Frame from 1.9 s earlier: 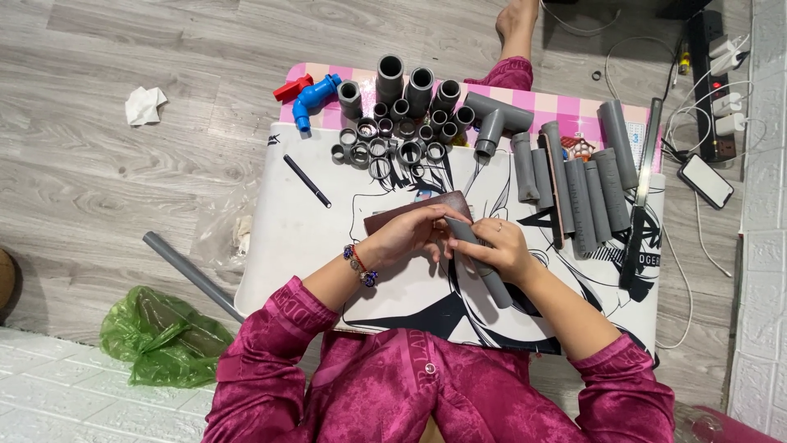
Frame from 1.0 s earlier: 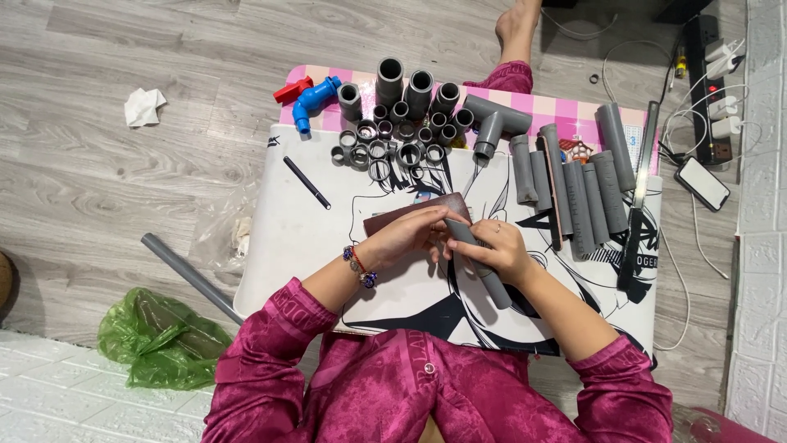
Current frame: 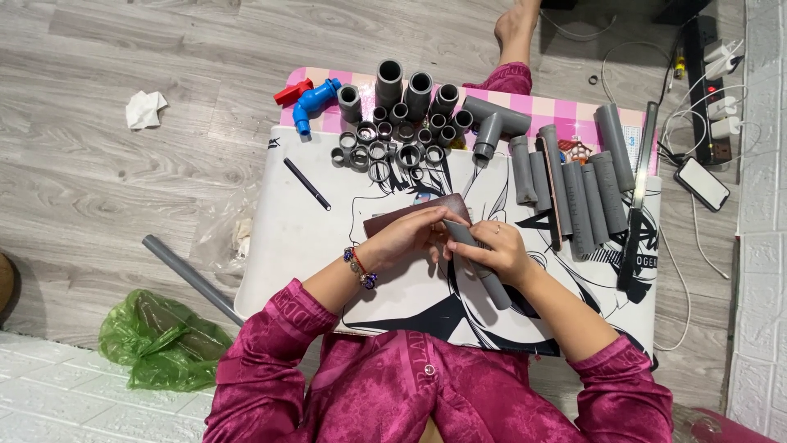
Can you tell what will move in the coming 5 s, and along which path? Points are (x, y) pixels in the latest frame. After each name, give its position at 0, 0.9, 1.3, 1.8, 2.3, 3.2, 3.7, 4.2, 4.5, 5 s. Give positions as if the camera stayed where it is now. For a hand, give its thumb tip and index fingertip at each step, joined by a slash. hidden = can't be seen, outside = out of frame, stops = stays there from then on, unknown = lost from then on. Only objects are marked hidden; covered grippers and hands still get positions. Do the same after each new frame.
left hand: (442, 206)/(463, 221) (444, 211)/(463, 223) (445, 209)/(462, 223) (437, 201)/(462, 209) (434, 203)/(440, 211) (420, 185)/(434, 171) (412, 197)/(437, 173) (408, 201)/(436, 174) stops
right hand: (458, 252)/(448, 245) (458, 254)/(447, 249) (459, 253)/(447, 247) (459, 247)/(449, 239) (457, 246)/(447, 242) (465, 239)/(456, 233) (467, 232)/(457, 230) stops

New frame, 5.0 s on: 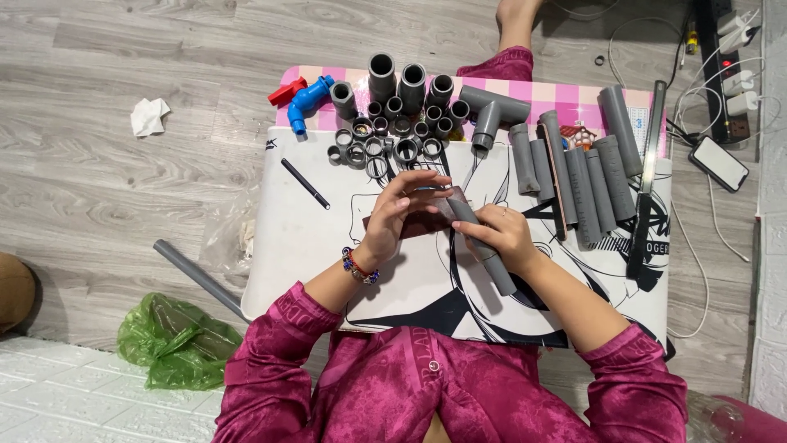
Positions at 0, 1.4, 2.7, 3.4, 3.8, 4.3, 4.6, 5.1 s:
left hand: (403, 200)/(434, 170) (408, 204)/(435, 177) (413, 209)/(442, 180) stops

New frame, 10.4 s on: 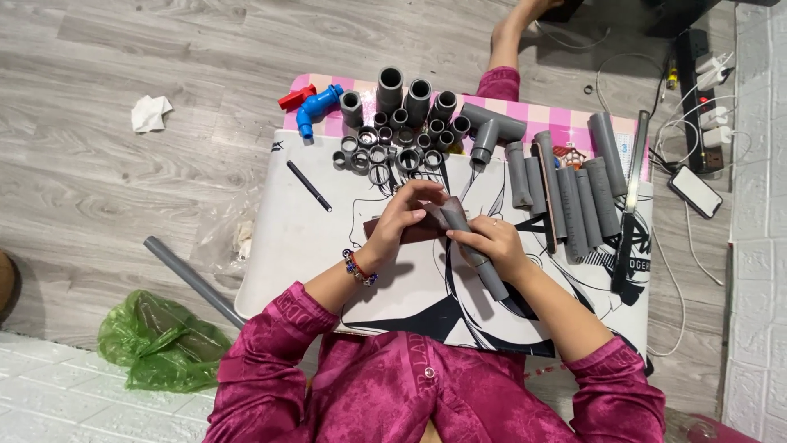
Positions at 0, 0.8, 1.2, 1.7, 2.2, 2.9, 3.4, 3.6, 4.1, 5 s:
gray PVC pipe piece: (473, 253) (475, 254) (475, 254) (476, 252) (475, 251) (476, 250) (476, 254) (472, 262) (492, 252) (535, 221)
left hand: (422, 214)/(442, 186) (426, 215)/(446, 191) (423, 216)/(443, 190) (422, 212)/(442, 188) (424, 216)/(446, 194) (423, 217)/(445, 194) (435, 242)/(438, 198) (435, 242)/(439, 200) (434, 243)/(440, 200) (426, 200)/(423, 212)
right hand: (460, 233)/(449, 231) (460, 235)/(449, 235) (461, 233)/(449, 233) (463, 232)/(453, 228) (462, 236)/(452, 229) (465, 232)/(452, 229) (453, 243)/(458, 220) (445, 243)/(458, 239) (461, 241)/(466, 234) (514, 221)/(512, 212)

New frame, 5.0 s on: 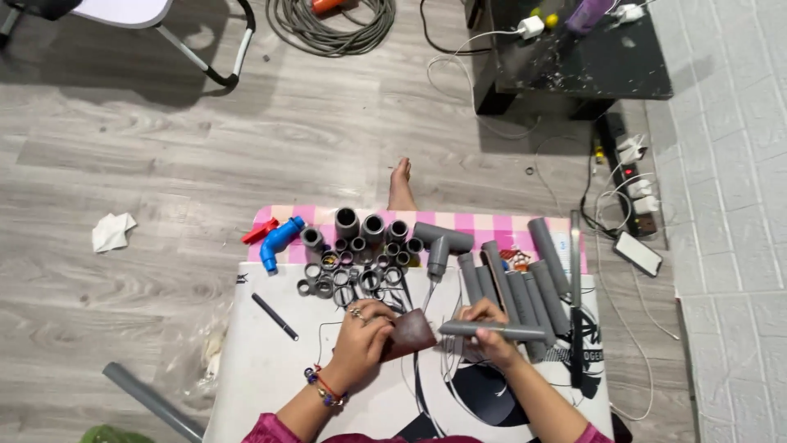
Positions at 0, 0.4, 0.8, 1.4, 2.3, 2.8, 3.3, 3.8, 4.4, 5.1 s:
gray PVC pipe piece: (493, 331) (484, 348) (477, 341) (526, 363) outside outside (634, 432) outside outside (487, 347)
left hand: (392, 328)/(391, 337) (390, 333)/(375, 320) (359, 321)/(357, 315) (303, 321)/(306, 318) outside outside outside/(201, 414) (192, 162)/(223, 147) (226, 220)/(265, 211) (426, 324)/(423, 316)
right hand: (474, 333)/(472, 323) (470, 347)/(463, 339) (467, 338)/(442, 319) (497, 358)/(493, 334) (663, 426)/(655, 422) (641, 426)/(635, 418) (610, 407)/(603, 388) outside outside (466, 346)/(443, 321)

